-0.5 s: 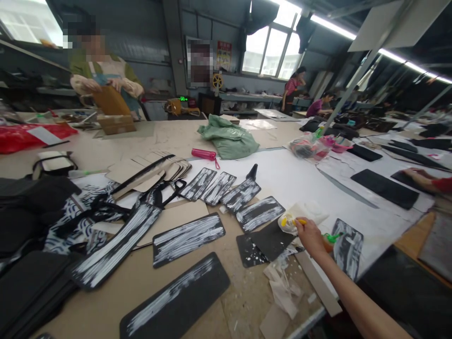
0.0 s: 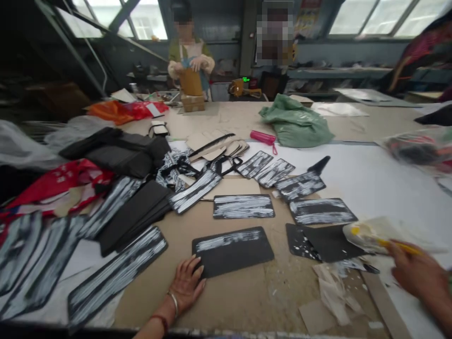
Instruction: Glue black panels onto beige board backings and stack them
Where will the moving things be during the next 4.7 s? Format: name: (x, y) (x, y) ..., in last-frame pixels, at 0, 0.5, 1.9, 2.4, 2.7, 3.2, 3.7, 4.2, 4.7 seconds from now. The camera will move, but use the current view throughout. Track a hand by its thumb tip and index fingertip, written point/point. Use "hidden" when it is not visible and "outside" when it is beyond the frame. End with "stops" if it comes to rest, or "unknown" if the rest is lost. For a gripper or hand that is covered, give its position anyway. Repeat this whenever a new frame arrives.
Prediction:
yellow-handled glue brush: (358, 245) (331, 256) (183, 263) (205, 275) (230, 271) (284, 261) (256, 260) (255, 246) (207, 271)
left hand: (200, 278)/(202, 269) (200, 280)/(202, 270) (191, 279)/(196, 272) (185, 280)/(191, 275) (187, 282)/(193, 279) stops

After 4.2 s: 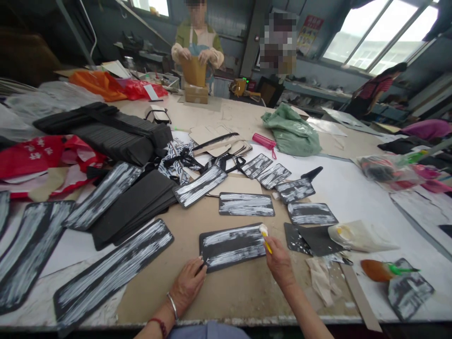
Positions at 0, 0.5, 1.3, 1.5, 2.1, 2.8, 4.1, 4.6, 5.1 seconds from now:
yellow-handled glue brush: (267, 241) (225, 263) (225, 245) (270, 233) (233, 264) (263, 252) hidden hidden (270, 246)
black rectangular panel: (234, 246) (234, 246) (234, 246) (234, 246) (234, 246) (239, 243) (129, 201) (132, 193) (137, 196)
left hand: (200, 274)/(207, 270) (202, 273)/(206, 270) (202, 274)/(206, 271) (202, 273)/(206, 271) (203, 274)/(207, 270) (197, 241)/(203, 225) (84, 242)/(94, 244) (114, 219)/(104, 223) (129, 239)/(128, 239)
right hand: (266, 247)/(261, 239) (234, 264)/(231, 259) (236, 244)/(233, 242) (270, 233)/(268, 235) (242, 267)/(236, 260) (269, 252)/(265, 251) unknown

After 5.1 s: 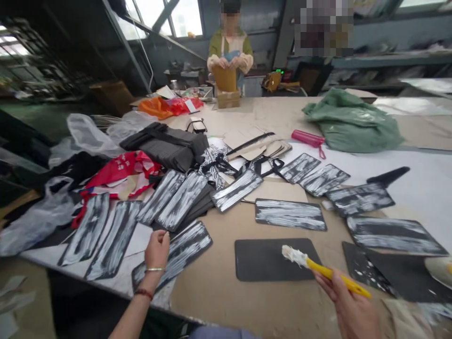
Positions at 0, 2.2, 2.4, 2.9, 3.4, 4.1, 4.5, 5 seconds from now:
yellow-handled glue brush: (323, 270) outside outside outside (411, 299) (259, 250) (313, 251) (340, 261)
right hand: (331, 271)/(325, 269) outside outside outside (435, 308)/(412, 296) (265, 249)/(264, 247) (317, 249)/(313, 251) (357, 264)/(344, 264)

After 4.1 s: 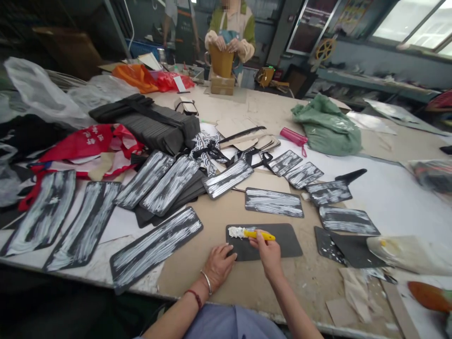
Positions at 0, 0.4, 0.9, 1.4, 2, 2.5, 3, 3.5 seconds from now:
yellow-handled glue brush: (251, 234) (296, 235) (319, 241) (280, 260) (261, 262) (281, 257) (304, 250) (253, 246)
right hand: (258, 232)/(256, 231) (301, 232)/(296, 235) (332, 243)/(321, 244) (296, 260)/(285, 259) (267, 260)/(264, 259) unknown

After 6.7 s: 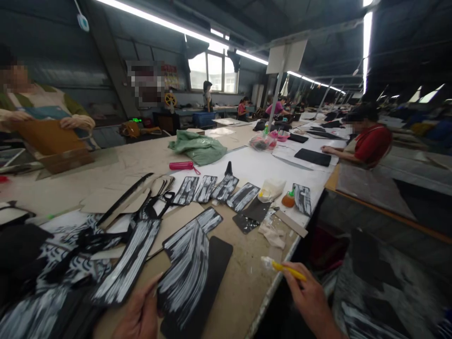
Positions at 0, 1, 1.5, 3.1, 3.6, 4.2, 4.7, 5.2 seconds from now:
yellow-handled glue brush: (282, 268) (287, 243) (197, 291) hidden hidden (222, 250) (202, 270) (209, 278)
black rectangular panel: (185, 275) (254, 270) (255, 266) stops
left hand: (161, 289)/(162, 276) (223, 295)/(230, 287) outside/(192, 335) unknown
right hand: (287, 273)/(281, 267) (289, 245)/(288, 242) (199, 285)/(201, 284) unknown

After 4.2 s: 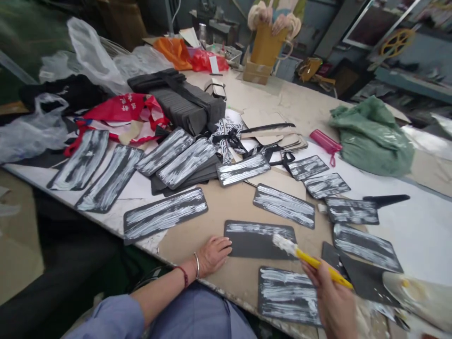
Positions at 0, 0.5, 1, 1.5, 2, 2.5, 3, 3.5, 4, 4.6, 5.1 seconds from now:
yellow-handled glue brush: (310, 261) (274, 239) (273, 251) (272, 263) (313, 269) (262, 271) (277, 254) stops
black rectangular panel: (260, 240) (260, 240) (260, 240) (261, 240) (262, 240) (267, 241) stops
left hand: (226, 257)/(234, 252) (226, 256)/(234, 251) (227, 247)/(234, 244) (225, 241)/(233, 238) (227, 255)/(234, 248) (223, 253)/(234, 248) (223, 241)/(228, 237) (226, 233)/(228, 223) (225, 230)/(229, 228) stops
right hand: (324, 266)/(316, 263) (281, 239)/(279, 237) unknown

